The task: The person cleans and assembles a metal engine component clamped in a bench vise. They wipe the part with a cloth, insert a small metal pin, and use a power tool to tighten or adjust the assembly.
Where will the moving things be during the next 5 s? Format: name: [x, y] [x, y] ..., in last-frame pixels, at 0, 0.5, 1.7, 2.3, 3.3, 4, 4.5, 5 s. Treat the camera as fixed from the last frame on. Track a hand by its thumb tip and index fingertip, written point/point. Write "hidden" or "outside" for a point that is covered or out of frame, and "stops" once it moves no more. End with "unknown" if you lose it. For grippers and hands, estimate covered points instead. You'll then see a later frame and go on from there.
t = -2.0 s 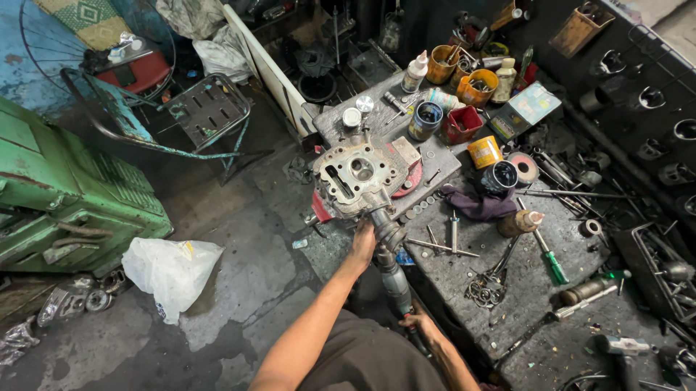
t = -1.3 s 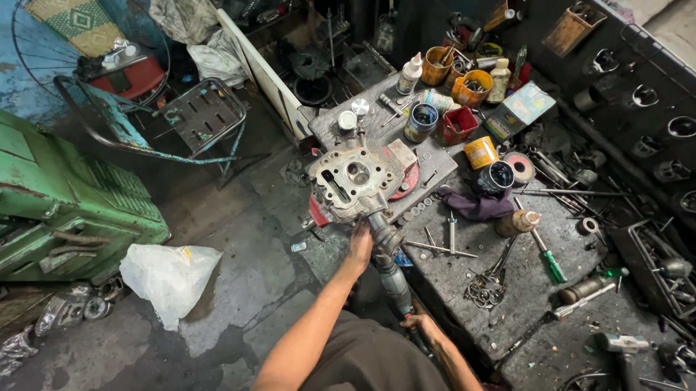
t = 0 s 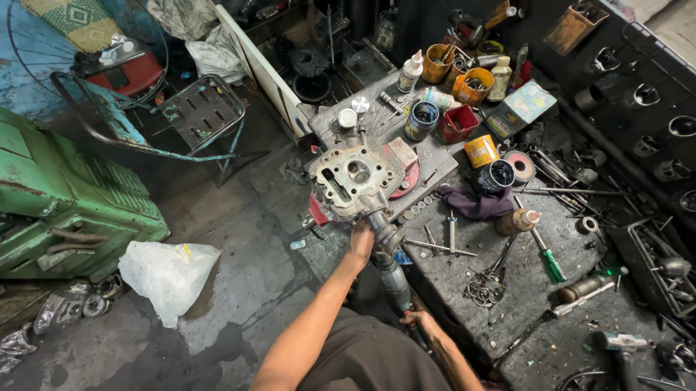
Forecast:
right hand: [396, 314]/[402, 314] [396, 314]/[400, 314] [393, 312]/[397, 309] [394, 315]/[397, 317] [396, 312]/[395, 280] [393, 311]/[398, 302] [394, 311]/[394, 279] [397, 311]/[397, 293]

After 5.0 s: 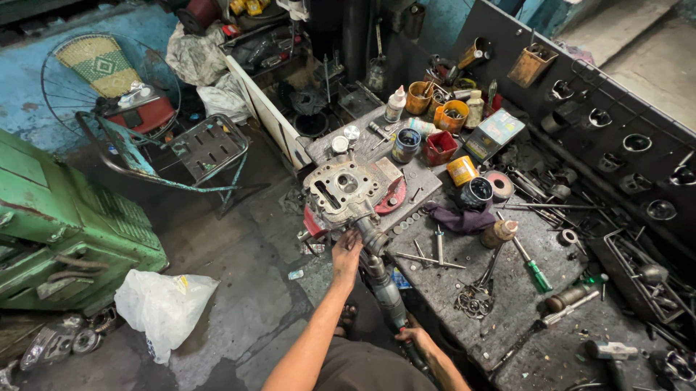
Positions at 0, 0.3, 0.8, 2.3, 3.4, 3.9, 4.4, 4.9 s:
left hand: [362, 229]/[361, 224] [357, 228]/[363, 224] [354, 224]/[360, 219] [377, 244]/[375, 236] [391, 276]/[381, 266] stops
right hand: [392, 332]/[393, 315] [391, 331]/[395, 325] [390, 331]/[389, 305] [392, 334]/[392, 335] [396, 309]/[389, 318] [406, 300]/[387, 320] [399, 306]/[387, 324] [390, 313]/[383, 314]

